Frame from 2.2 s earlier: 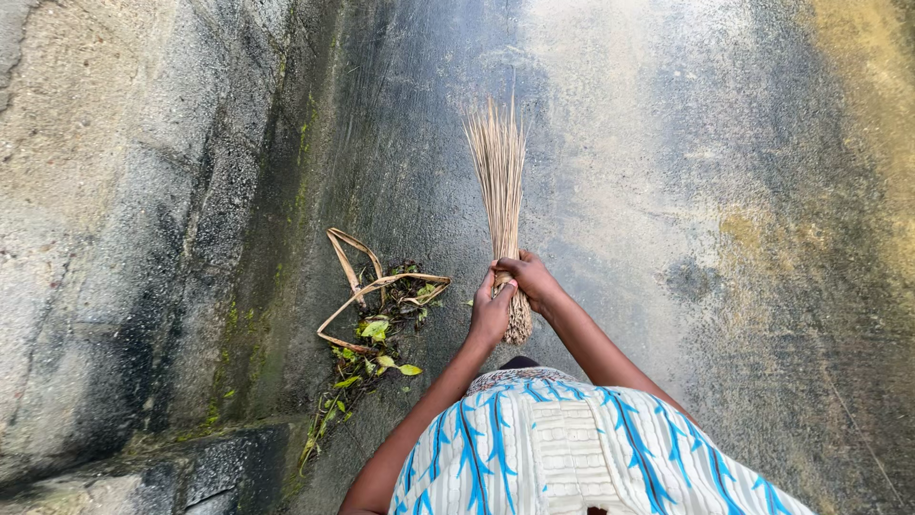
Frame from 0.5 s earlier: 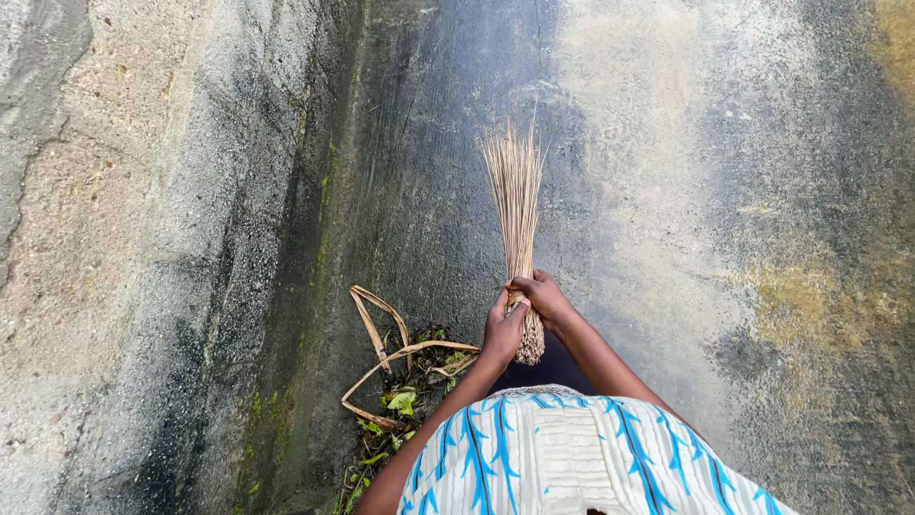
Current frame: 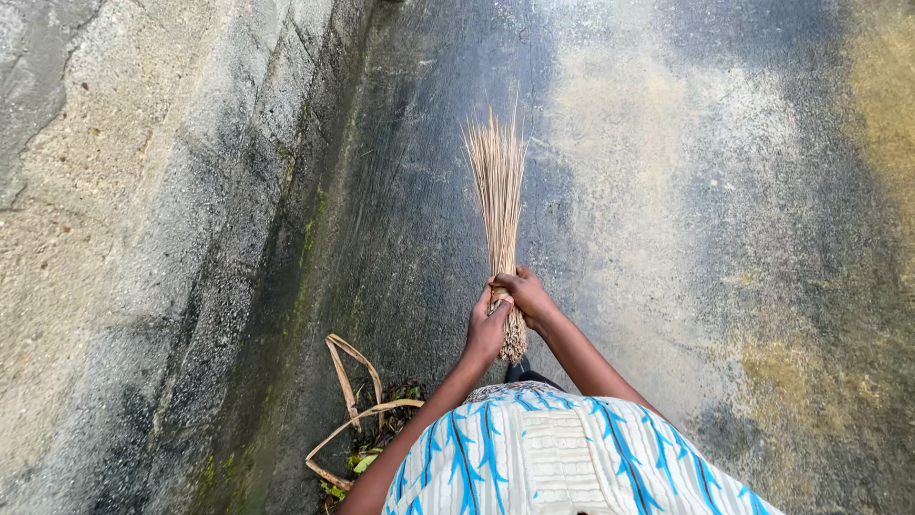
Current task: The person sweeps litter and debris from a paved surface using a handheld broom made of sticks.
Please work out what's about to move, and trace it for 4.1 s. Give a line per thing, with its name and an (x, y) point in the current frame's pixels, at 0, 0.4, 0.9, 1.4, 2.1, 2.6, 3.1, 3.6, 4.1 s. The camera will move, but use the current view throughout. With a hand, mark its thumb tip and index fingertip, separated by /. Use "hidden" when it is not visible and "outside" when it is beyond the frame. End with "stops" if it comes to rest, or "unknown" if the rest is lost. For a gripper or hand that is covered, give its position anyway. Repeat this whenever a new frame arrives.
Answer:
stick broom: (502, 240) (514, 207) (495, 150) (470, 90) (480, 37) (509, 1) outside outside outside
left hand: (510, 300)/(501, 280) (525, 263)/(507, 245) (499, 195)/(492, 187) (470, 133)/(464, 125) (481, 68)/(478, 66) (513, 41)/(504, 38) (523, 10)/(520, 9) outside outside
right hand: (493, 278)/(495, 275) (511, 244)/(512, 239) (490, 185)/(489, 186) (462, 125)/(465, 126) (472, 69)/(475, 73) (502, 31)/(505, 34) (514, 7)/(518, 11) outside outside

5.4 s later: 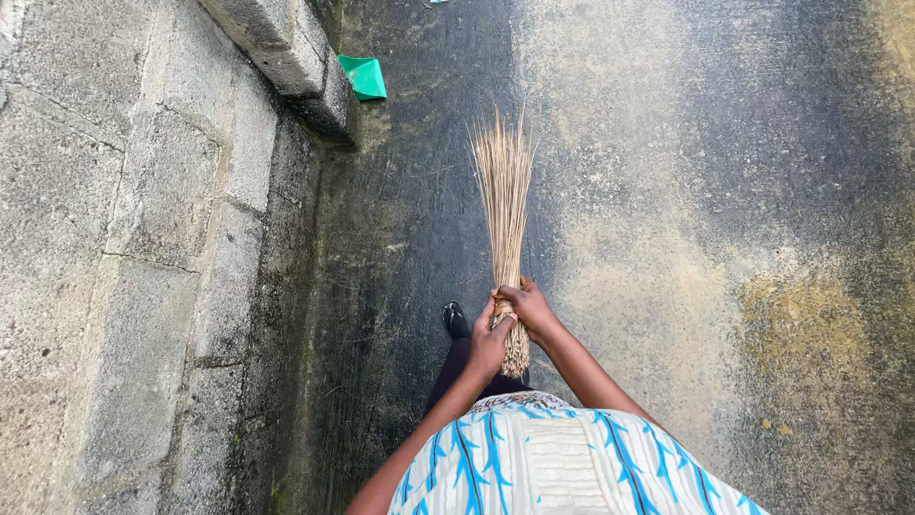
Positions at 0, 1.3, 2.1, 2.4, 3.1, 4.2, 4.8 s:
stick broom: (506, 249) (461, 104) (536, 31) outside outside outside outside
left hand: (514, 317)/(504, 295) (463, 143)/(462, 135) (540, 70)/(532, 65) (551, 32)/(546, 31) outside outside outside
right hand: (500, 291)/(504, 282) (456, 136)/(458, 139) (527, 65)/(527, 66) (541, 28)/(543, 31) outside outside outside

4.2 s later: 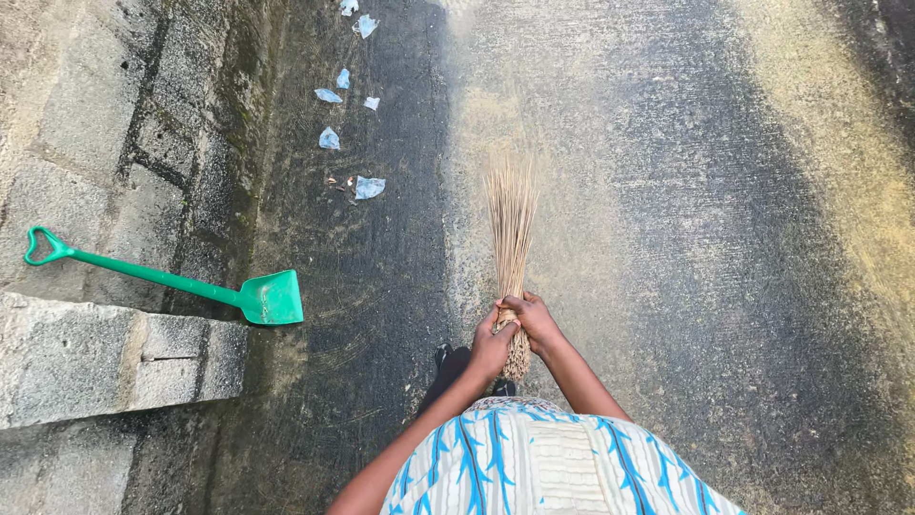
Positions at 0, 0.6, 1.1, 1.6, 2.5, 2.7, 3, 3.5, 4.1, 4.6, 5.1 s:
stick broom: (510, 269) (511, 186) (465, 137) (450, 91) (469, 31) (453, 19) outside outside outside outside outside
left hand: (517, 322)/(511, 304) (514, 226)/(510, 213) (472, 175)/(468, 167) (465, 121)/(459, 117) (489, 54)/(476, 56) (472, 42)/(464, 43) (440, 5)/(430, 8) outside outside outside outside
right hand: (504, 301)/(503, 300) (503, 215)/(506, 214) (461, 168)/(463, 170) (451, 118)/(452, 122) (475, 56)/(474, 61) (459, 44)/(459, 50) (427, 6)/(427, 11) (392, 9)/(393, 14) outside outside outside

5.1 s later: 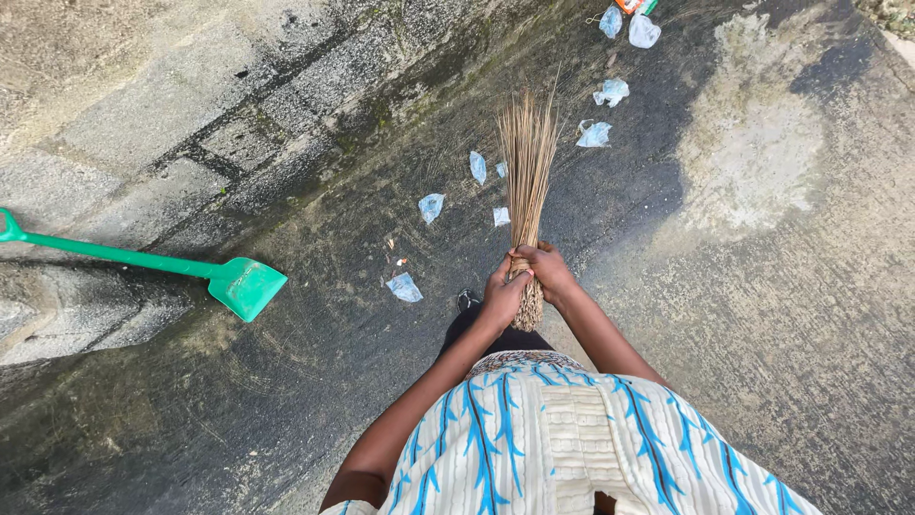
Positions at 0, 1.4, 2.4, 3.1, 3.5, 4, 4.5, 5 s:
stick broom: (526, 217) (524, 195) (535, 274) (561, 203) (583, 170) (575, 164) (583, 166) (597, 136)
left hand: (530, 271)/(522, 251) (568, 235)/(548, 224) (590, 306)/(571, 296) (611, 231)/(593, 224) (641, 195)/(619, 191) (627, 189)/(607, 184) (634, 194)/(620, 190) (649, 152)/(632, 151)
right hand: (517, 250)/(520, 247) (538, 226)/(536, 224) (556, 300)/(554, 298) (577, 229)/(574, 228) (602, 197)/(600, 195) (591, 194)/(590, 195) (601, 197)/(599, 198) (618, 160)/(617, 159)

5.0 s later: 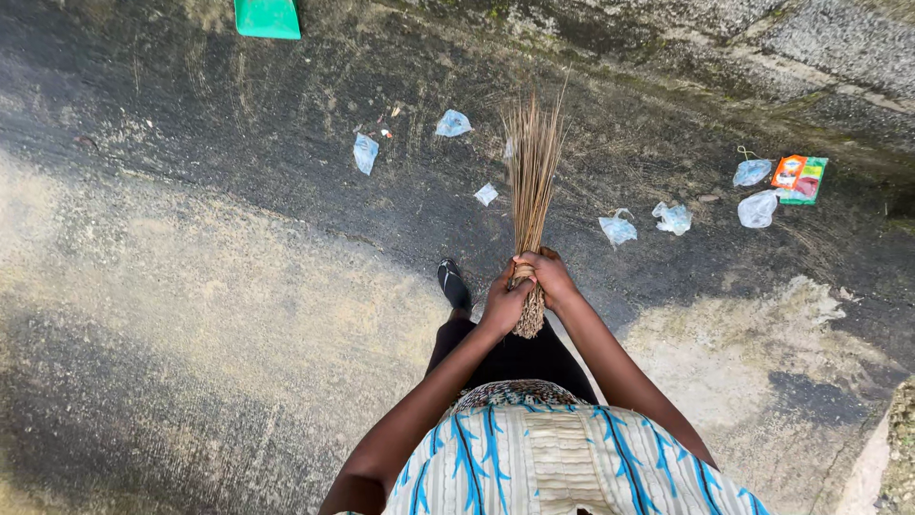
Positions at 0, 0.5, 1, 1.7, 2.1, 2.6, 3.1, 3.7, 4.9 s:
stick broom: (529, 222) (577, 213) (550, 213) (538, 212) (498, 188) (494, 215) (508, 244) (531, 250) (459, 264)
small blue plastic bag: (536, 172) (536, 172) (536, 171) (447, 183) stops
left hand: (533, 279)/(532, 264) (574, 264)/(570, 251) (545, 256)/(540, 247) (537, 277)/(524, 260) (497, 231)/(492, 222) (494, 281)/(485, 267) (500, 292)/(494, 287) (522, 308)/(512, 291) (438, 307)/(435, 297)
right hand: (519, 256)/(523, 255) (567, 247)/(567, 248) (539, 241)/(537, 243) (531, 254)/(531, 249) (492, 215)/(492, 216) (490, 262)/(492, 256) (497, 277)/(496, 281) (523, 293)/(521, 293) (448, 291)/(448, 296)

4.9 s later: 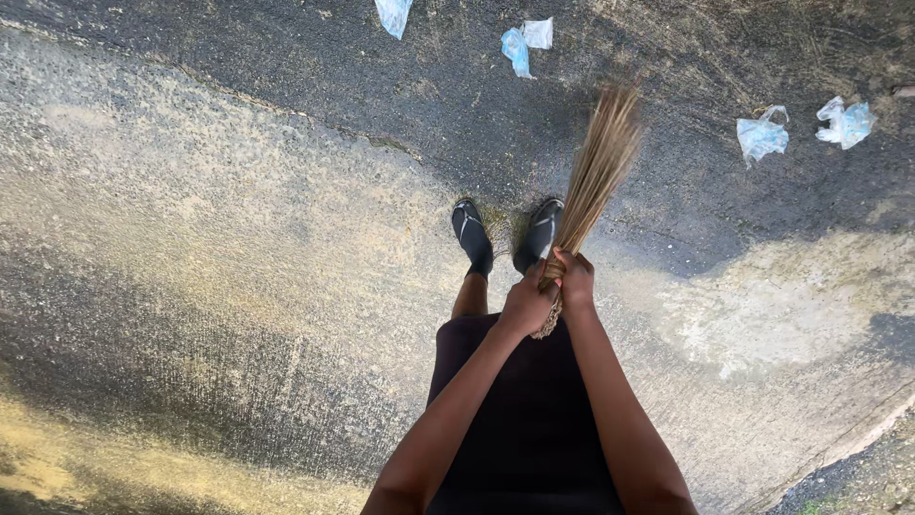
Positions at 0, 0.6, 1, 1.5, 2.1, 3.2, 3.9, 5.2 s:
stick broom: (583, 212) (539, 153) (618, 128) (545, 128) (569, 94) outside outside outside
wide blue plastic bag: outside outside outside outside outside outside outside (420, 16)
small blue plastic bag: (516, 51) (469, 22) (473, 42) (464, 61) stops
small pale square wrapper: (538, 33) (497, 2) outside outside outside outside hidden hidden
left hand: (556, 284)/(542, 262) (565, 261)/(536, 237) (609, 234)/(586, 211) (581, 232)/(549, 212) (560, 184)/(540, 164) (618, 76)/(604, 67) (692, 106)/(656, 92) (564, 10)/(556, 3)
right hand: (560, 250)/(557, 255) (544, 225)/(540, 214) (601, 197)/(599, 197) (558, 202)/(554, 199) (555, 149)/(554, 153) (601, 45)/(602, 49) (649, 76)/(640, 51) outside

